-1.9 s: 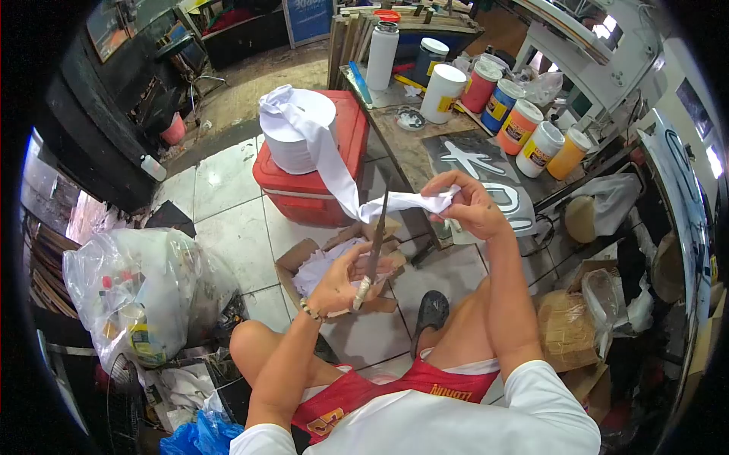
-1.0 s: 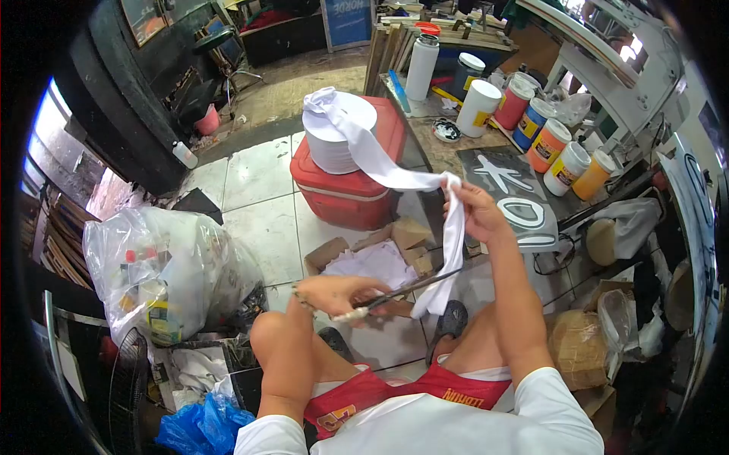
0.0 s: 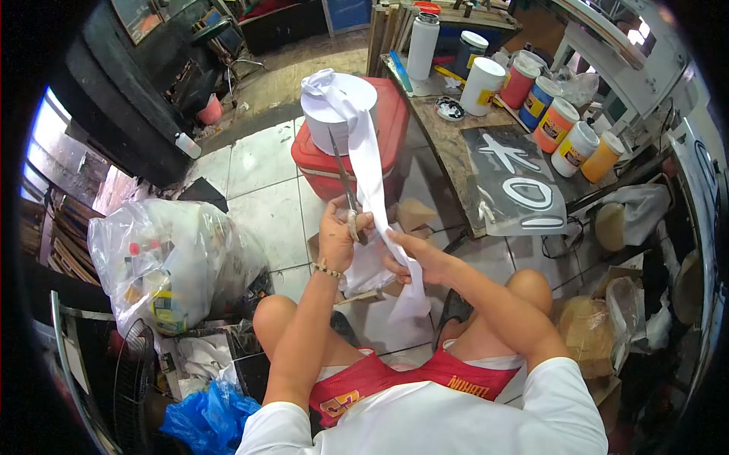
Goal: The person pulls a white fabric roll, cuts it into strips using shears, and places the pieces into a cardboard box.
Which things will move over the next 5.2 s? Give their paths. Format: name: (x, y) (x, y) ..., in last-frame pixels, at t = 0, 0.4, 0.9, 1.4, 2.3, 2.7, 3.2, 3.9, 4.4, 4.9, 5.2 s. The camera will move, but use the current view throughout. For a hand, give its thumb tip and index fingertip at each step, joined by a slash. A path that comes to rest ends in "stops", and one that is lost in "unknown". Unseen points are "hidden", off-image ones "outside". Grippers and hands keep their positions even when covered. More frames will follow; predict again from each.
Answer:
large metal shears: (346, 191) (345, 188) (351, 189) (358, 189) (366, 186) (304, 182) (291, 181) (281, 186) (281, 185) (285, 183) (321, 181)
white fabric strip: (377, 210) (369, 208) (388, 202) (381, 203) (386, 206) (339, 190) (341, 195) (345, 198) (339, 199) (340, 199) (384, 201)
left hand: (370, 212)/(354, 196) (368, 215)/(350, 194) (375, 217)/(356, 197) (381, 220)/(360, 197) (390, 223)/(370, 198) (334, 193)/(311, 183) (320, 188)/(297, 184) (308, 185)/(287, 185) (307, 186)/(286, 185) (313, 187)/(292, 185) (337, 212)/(324, 194)
right hand: (392, 228)/(379, 251) (384, 227)/(379, 225) (397, 212)/(396, 212) (394, 220)/(403, 226) (395, 220)/(398, 223) (393, 242)/(386, 208) (435, 242)/(422, 232) (435, 227)/(425, 216) (427, 229)/(422, 207) (429, 232)/(417, 230) (439, 204)/(428, 205)

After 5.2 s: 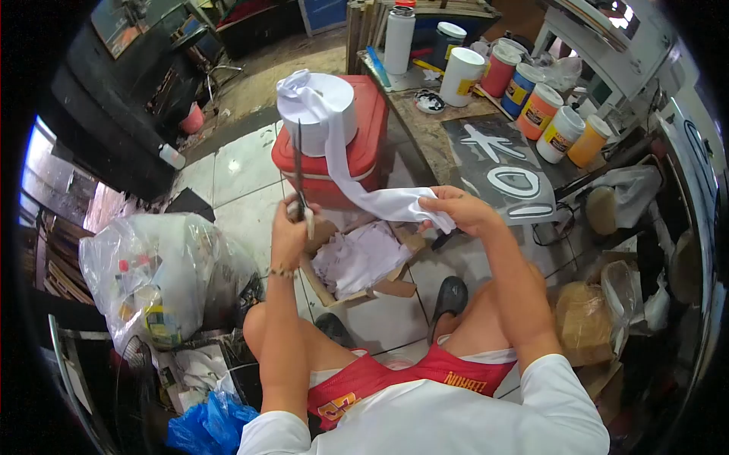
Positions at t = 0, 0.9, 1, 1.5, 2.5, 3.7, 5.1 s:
large metal shears: (300, 184) (411, 239) (407, 238) (409, 243) (402, 239) (339, 219) (373, 197)
white fabric strip: (364, 200) (384, 198) (381, 196) (386, 194) (358, 206) (360, 197) (373, 193)
left hand: (318, 214)/(304, 197) (409, 279)/(417, 239) (407, 284)/(416, 242) (408, 288)/(420, 242) (397, 294)/(413, 233) (355, 241)/(344, 195) (357, 243)/(353, 202)
right hand: (420, 199)/(410, 201) (440, 190)/(433, 198) (440, 188)/(432, 197) (432, 190)/(421, 196) (416, 200)/(397, 203) (385, 223)/(380, 215) (356, 270)/(349, 253)

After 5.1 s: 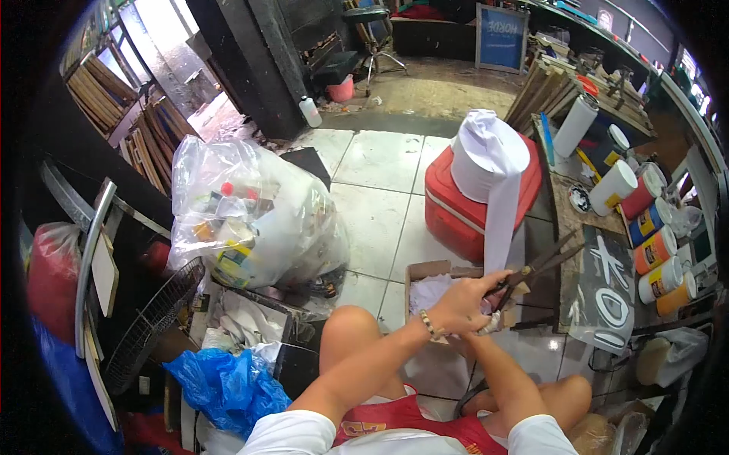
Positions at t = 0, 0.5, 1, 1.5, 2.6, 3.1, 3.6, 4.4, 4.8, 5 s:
large metal shears: (524, 275) (510, 266) (515, 265) (538, 299) (499, 280) (496, 272) (472, 253) (478, 251) (496, 286) (523, 326)
white fabric strip: (497, 256) (494, 248) (496, 252) (513, 263) (495, 262) (504, 267) (492, 275) (495, 280) (529, 269) (543, 255)
left hand: (490, 306)/(505, 269) (483, 297)/(498, 254) (480, 302)/(491, 264) (513, 336)/(527, 299) (505, 305)/(499, 281) (508, 295)/(500, 286) (494, 278)/(477, 251) (497, 280)/(481, 253) (497, 316)/(498, 287) (498, 355)/(516, 330)
right hand: (445, 314)/(447, 296) (461, 301)/(464, 286) (521, 285)/(521, 274) (574, 267)/(559, 269) (542, 290)/(542, 278) (548, 293)/(550, 292) (506, 333)/(509, 311) (503, 302)/(494, 300) (554, 284)/(548, 283) (584, 279)/(578, 281)

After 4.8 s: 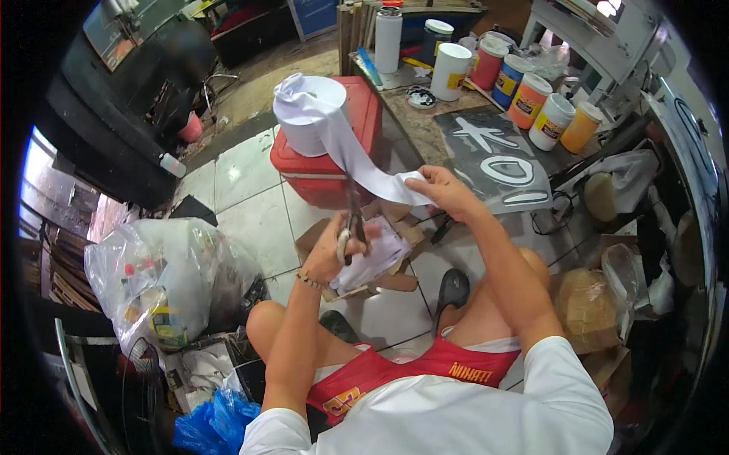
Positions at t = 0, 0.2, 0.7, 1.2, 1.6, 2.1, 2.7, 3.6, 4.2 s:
large metal shears: (352, 214) (401, 234) (405, 229) (402, 228) (406, 226) (392, 225) (383, 221) (322, 194) (350, 193)
white fabric strip: (376, 182) (383, 163) (384, 181) (381, 173) (378, 169) (356, 187) (347, 197) (344, 186) (341, 183)
left hand: (366, 238)/(360, 214) (388, 272)/(403, 241) (408, 274)/(410, 230) (408, 271)/(408, 231) (411, 277)/(413, 235) (392, 275)/(398, 218) (391, 256)/(395, 217) (341, 227)/(332, 194) (360, 234)/(353, 201)
right hand: (407, 180)/(406, 183) (439, 159)/(439, 165) (432, 173)/(430, 182) (427, 189)/(428, 191) (428, 176)/(413, 165) (410, 193)/(394, 186) (396, 196)/(378, 195) (352, 247)/(342, 234) (380, 193)/(385, 168)

